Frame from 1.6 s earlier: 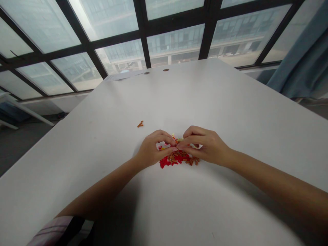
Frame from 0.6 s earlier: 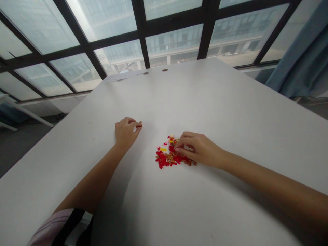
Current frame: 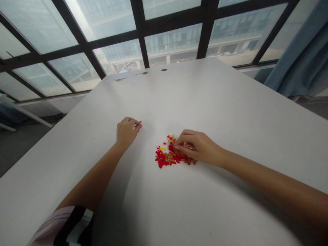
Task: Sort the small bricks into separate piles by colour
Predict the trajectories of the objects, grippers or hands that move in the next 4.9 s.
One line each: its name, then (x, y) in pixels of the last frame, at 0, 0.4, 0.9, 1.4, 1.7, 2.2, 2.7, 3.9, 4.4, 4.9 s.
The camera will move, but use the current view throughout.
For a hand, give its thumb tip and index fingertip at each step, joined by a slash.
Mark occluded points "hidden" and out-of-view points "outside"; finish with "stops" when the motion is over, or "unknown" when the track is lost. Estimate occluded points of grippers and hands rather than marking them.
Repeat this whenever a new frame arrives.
left hand: (140, 124)/(139, 125) (142, 125)/(141, 125) (142, 127)/(140, 124) (140, 127)/(141, 126) (138, 125)/(133, 122) (139, 123)/(137, 123) (165, 140)/(164, 142) (170, 145)/(167, 145) (165, 141)/(164, 143) (171, 145)/(169, 144)

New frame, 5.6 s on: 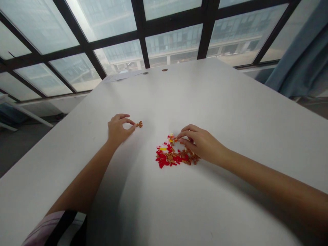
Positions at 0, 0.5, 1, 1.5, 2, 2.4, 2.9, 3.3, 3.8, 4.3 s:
small brown brick: hidden hidden (175, 144) (173, 145) (142, 126) stops
small brown brick: hidden hidden hidden hidden hidden hidden hidden (176, 156) (175, 146) (173, 145)
left hand: (135, 125)/(134, 124) (137, 126)/(133, 128) (161, 136)/(156, 137) (171, 147)/(170, 146) (141, 126)/(140, 126) (143, 127)/(141, 126) (143, 127)/(142, 127) (158, 136)/(158, 138) (170, 147)/(170, 143) (169, 147)/(170, 145)
right hand: (182, 139)/(177, 140) (180, 146)/(175, 148) (179, 147)/(176, 149) (178, 148)/(182, 142) (181, 143)/(181, 141) (181, 143)/(181, 141) (181, 152)/(177, 153) (180, 158)/(177, 154) (178, 146)/(179, 141) (177, 147)/(177, 140)

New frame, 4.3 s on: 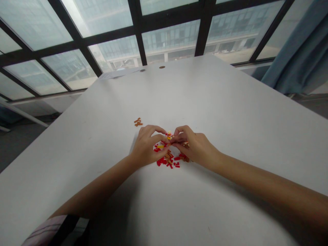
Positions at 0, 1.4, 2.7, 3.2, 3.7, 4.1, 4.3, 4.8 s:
small brown brick: hidden hidden hidden (169, 151) (170, 143) (169, 144) (168, 144) (138, 126)
left hand: (167, 145)/(167, 143) (145, 129)/(146, 129) (156, 135)/(156, 137) (157, 135)/(157, 137) (167, 143)/(166, 141) (166, 144)/(167, 143) (166, 144)/(166, 143) (137, 126)/(136, 126)
right hand: (174, 144)/(175, 138) (172, 153)/(168, 154) (168, 158)/(169, 156) (172, 151)/(172, 150) (176, 146)/(176, 141) (174, 145)/(176, 141) (173, 145)/(175, 140) (175, 141)/(173, 141)

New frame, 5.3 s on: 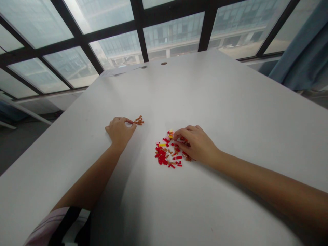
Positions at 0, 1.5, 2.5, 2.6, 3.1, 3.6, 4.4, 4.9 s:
small brown brick: hidden (171, 140) (173, 142) (170, 141) (139, 124) (140, 124) hidden hidden
left hand: (133, 124)/(132, 123) (169, 140)/(169, 139) (171, 142)/(171, 141) (169, 140)/(169, 139) (139, 124)/(137, 123) (139, 125)/(138, 124) (173, 144)/(170, 141) (171, 144)/(171, 143)
right hand: (179, 141)/(175, 140) (177, 141)/(176, 137) (178, 143)/(181, 139) (178, 141)/(180, 138) (187, 158)/(186, 157) (184, 154)/(183, 153) (179, 143)/(180, 139) (178, 145)/(178, 142)

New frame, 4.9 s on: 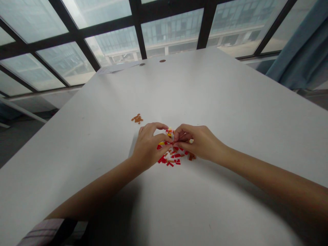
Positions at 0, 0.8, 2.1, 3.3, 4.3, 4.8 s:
pile of red, yellow and brown bricks: (173, 150) (173, 150) (173, 150) (178, 146) (174, 140) (174, 140)
small brown brick: (173, 142) (172, 140) (133, 123) hidden hidden hidden
left hand: (170, 143)/(170, 142) (169, 141)/(169, 140) (133, 123)/(128, 123) (181, 172)/(170, 131) (160, 136)/(163, 133) (170, 144)/(168, 140)
right hand: (176, 144)/(177, 141) (177, 141)/(176, 137) (199, 146)/(195, 146) (192, 133)/(184, 128) (181, 133)/(179, 135) (171, 140)/(173, 142)

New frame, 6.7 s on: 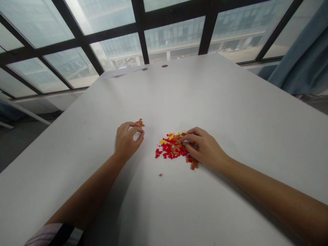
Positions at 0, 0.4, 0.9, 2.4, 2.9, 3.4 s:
small brown brick: hidden hidden hidden hidden (174, 147) (139, 129)
left hand: (141, 132)/(142, 132) (141, 131)/(142, 132) (141, 132)/(142, 132) (168, 148)/(169, 146) (170, 148)/(172, 147) (137, 130)/(137, 130)
right hand: (185, 143)/(180, 143) (187, 141)/(180, 141) (188, 143)/(184, 143) (181, 145)/(179, 145) (178, 147)/(176, 147) (188, 140)/(181, 139)

